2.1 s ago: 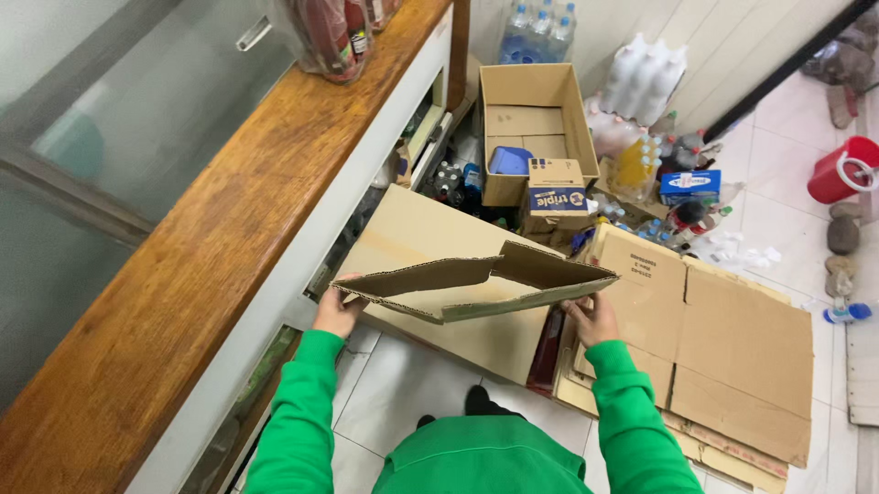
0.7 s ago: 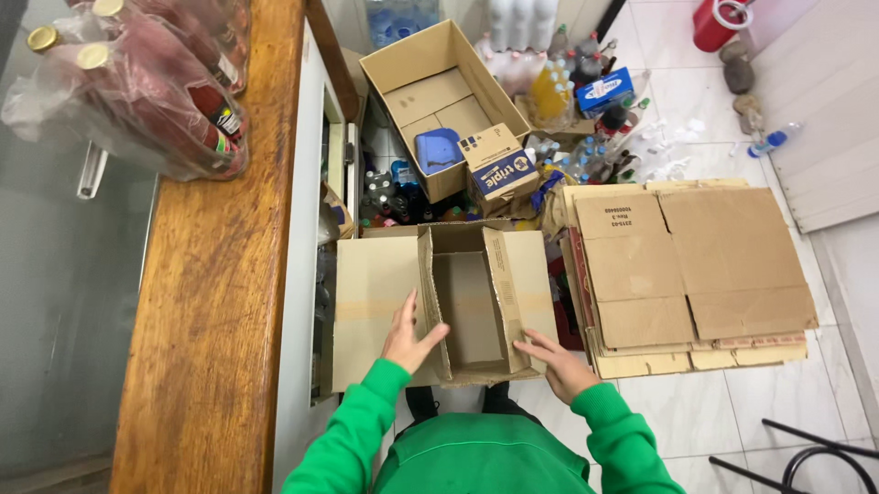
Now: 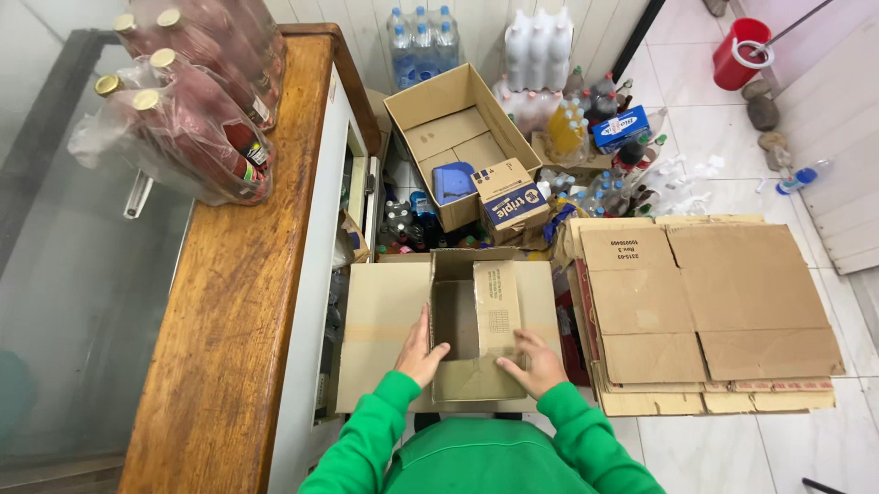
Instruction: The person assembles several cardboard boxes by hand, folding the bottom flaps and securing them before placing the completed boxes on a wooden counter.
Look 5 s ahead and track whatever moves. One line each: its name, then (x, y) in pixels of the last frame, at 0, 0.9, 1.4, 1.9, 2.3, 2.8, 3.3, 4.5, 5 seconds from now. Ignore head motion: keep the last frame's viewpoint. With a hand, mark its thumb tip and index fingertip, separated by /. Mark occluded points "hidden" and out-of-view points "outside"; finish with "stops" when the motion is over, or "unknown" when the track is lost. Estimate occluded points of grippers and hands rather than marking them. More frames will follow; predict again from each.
left hand: (446, 345)/(424, 303) (473, 369)/(472, 328) (481, 239)/(457, 272) (463, 258)/(451, 264) (457, 275)/(452, 276) (458, 292)/(436, 285) (457, 330)/(438, 305) (414, 318)/(426, 308) (457, 368)/(436, 320)
right hand: (497, 362)/(509, 358) (478, 298)/(492, 255) (485, 290)/(496, 260) (497, 284)/(505, 259) (516, 281)/(520, 256) (487, 286)/(506, 255) (508, 318)/(528, 313) (543, 318)/(524, 315) (543, 395)/(501, 369)

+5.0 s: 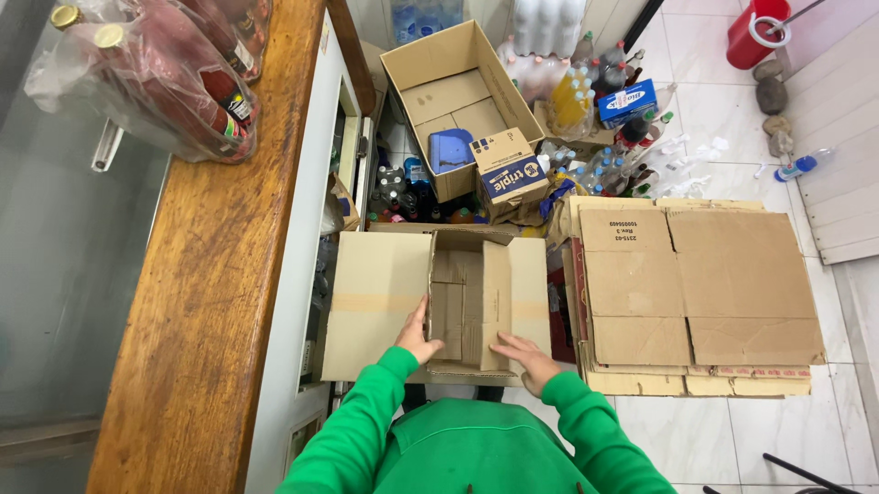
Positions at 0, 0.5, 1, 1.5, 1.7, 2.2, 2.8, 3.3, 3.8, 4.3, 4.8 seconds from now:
left hand: (445, 342)/(426, 292) (443, 329)/(424, 293) (467, 348)/(459, 307) (452, 343)/(457, 307) (449, 338)/(456, 307) (475, 301)/(454, 292) (455, 236)/(436, 248) (444, 262)/(433, 263) (440, 271)/(421, 265) (448, 307)/(419, 269) (454, 318)/(426, 279)
right hand: (530, 372)/(490, 345) (481, 345)/(488, 323) (475, 305)/(488, 286) (462, 276)/(482, 246) (456, 278)/(483, 246) (469, 268)/(477, 242) (484, 270)/(490, 244) (493, 271)/(499, 244) (479, 266)/(503, 240) (479, 286)/(499, 291) (482, 296)/(503, 288)

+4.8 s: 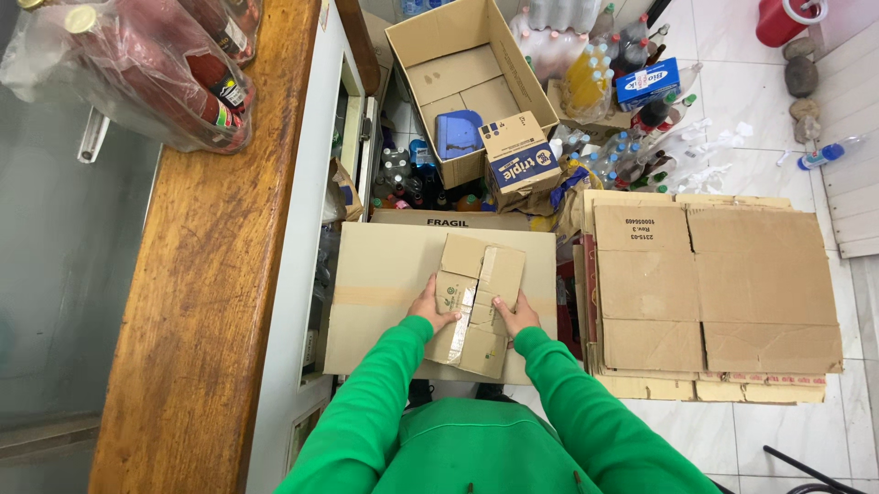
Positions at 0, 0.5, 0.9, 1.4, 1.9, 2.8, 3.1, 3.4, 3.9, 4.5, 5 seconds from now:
small cardboard box with green print: (475, 305) (475, 309) (467, 290) (462, 288) (391, 291) (158, 256) (158, 235) (155, 226) (156, 229) (144, 225) (144, 225)
left hand: (460, 317)/(432, 275) (463, 329)/(435, 300) (448, 328)/(415, 287) (446, 339)/(402, 296) (371, 392)/(328, 357) (61, 322)/(84, 319) (59, 294)/(94, 307) (55, 283)/(86, 307) (61, 286)/(83, 307) (285, 315)/(283, 320) (621, 401)/(604, 400)
right hand: (491, 295)/(512, 285) (493, 323)/(514, 304) (495, 315)/(513, 278) (495, 315)/(506, 268) (436, 320)/(428, 272) (349, 339)/(351, 325) (349, 340)/(352, 333) (332, 342)/(336, 338) (334, 344)/(337, 339) (416, 369)/(415, 357) (658, 453)/(649, 438)

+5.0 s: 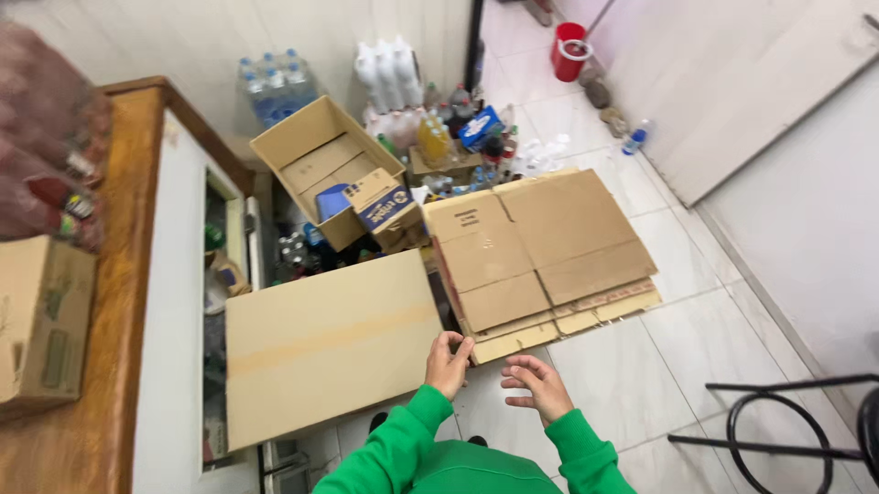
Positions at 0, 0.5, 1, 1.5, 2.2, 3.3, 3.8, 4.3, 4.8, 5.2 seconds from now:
brown cardboard box with black code print: (538, 248) (538, 248) (538, 248) (532, 255) (536, 263) (361, 344) (326, 329) (316, 304) (308, 296) (311, 298)
left hand: (472, 339)/(466, 347) (533, 307)/(525, 312) (490, 266)/(481, 271) (456, 276)/(429, 272) (468, 272)/(440, 286) (273, 442)/(230, 442) (261, 413)/(221, 419) (274, 391)/(248, 370) (235, 354)/(248, 326) (265, 341)/(250, 296)
right hand: (512, 368)/(507, 363) (598, 364)/(597, 354) (602, 289)/(613, 280) (627, 249)/(630, 235) (616, 231)/(619, 229) (449, 295)/(447, 264) (399, 279)/(404, 256) (371, 270)/(376, 232) (374, 329)/(353, 309) (352, 391)/(335, 345)

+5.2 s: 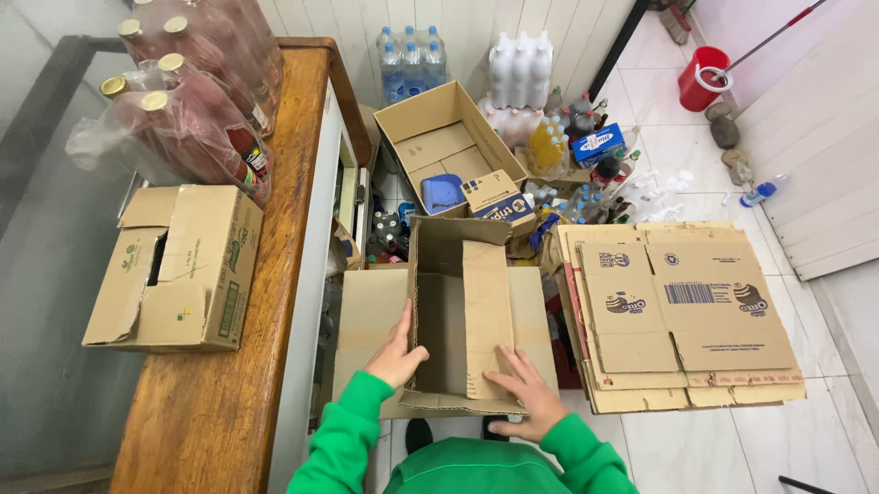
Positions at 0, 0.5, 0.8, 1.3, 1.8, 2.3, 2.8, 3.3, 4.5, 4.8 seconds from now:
brown cardboard box with black code print: (463, 316) (457, 309) (462, 310) (469, 312) (465, 302) (467, 316) (468, 322) (467, 324) (467, 300) (468, 274)
left hand: (423, 353)/(408, 300) (406, 352)/(396, 305) (415, 360)/(402, 305) (449, 361)/(426, 305) (474, 381)/(469, 322) (445, 218)/(431, 249) (440, 268)/(426, 267) (453, 296)/(479, 285) (396, 274)/(408, 269) (386, 282)/(399, 261)
right hand: (496, 425)/(485, 373) (493, 388)/(496, 384) (497, 359)/(507, 334) (461, 308)/(485, 270) (461, 274)/(484, 226) (471, 274)/(491, 247) (482, 274)/(498, 248) (485, 274)/(495, 244) (542, 266)/(518, 264) (544, 289)/(525, 257)

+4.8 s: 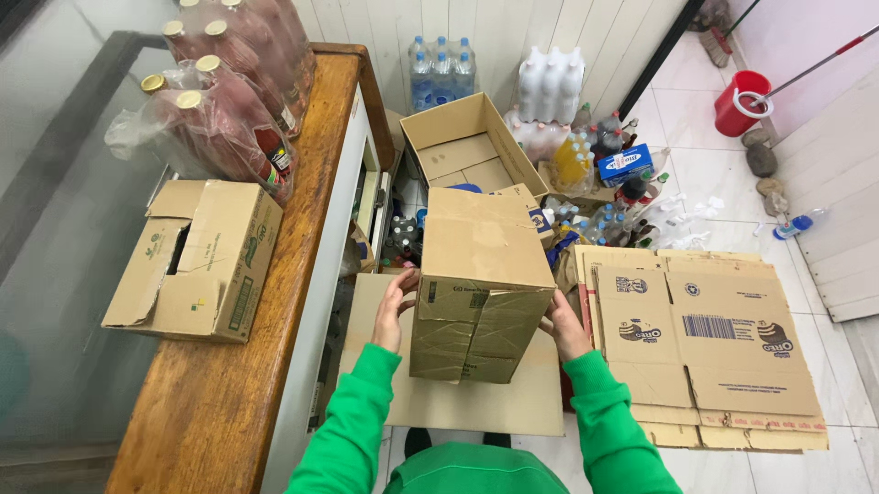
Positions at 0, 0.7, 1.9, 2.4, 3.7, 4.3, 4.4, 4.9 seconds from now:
brown cardboard box with black code print: (481, 285) (481, 316) (464, 328) (472, 331) (468, 332) (466, 340) (465, 341) (472, 342)
left hand: (398, 287)/(413, 267) (412, 339)/(413, 305) (410, 384)/(411, 334) (465, 395)/(459, 346) (444, 232)/(434, 263) (448, 294)/(441, 293) (447, 301)/(431, 292) (471, 318)/(487, 311)
right hand: (558, 307)/(541, 273) (506, 366)/(535, 318) (495, 386)/(502, 367) (472, 332)/(489, 308) (500, 307)/(507, 270) (504, 308)/(512, 276) (506, 308)/(512, 277) (512, 309)/(512, 276)

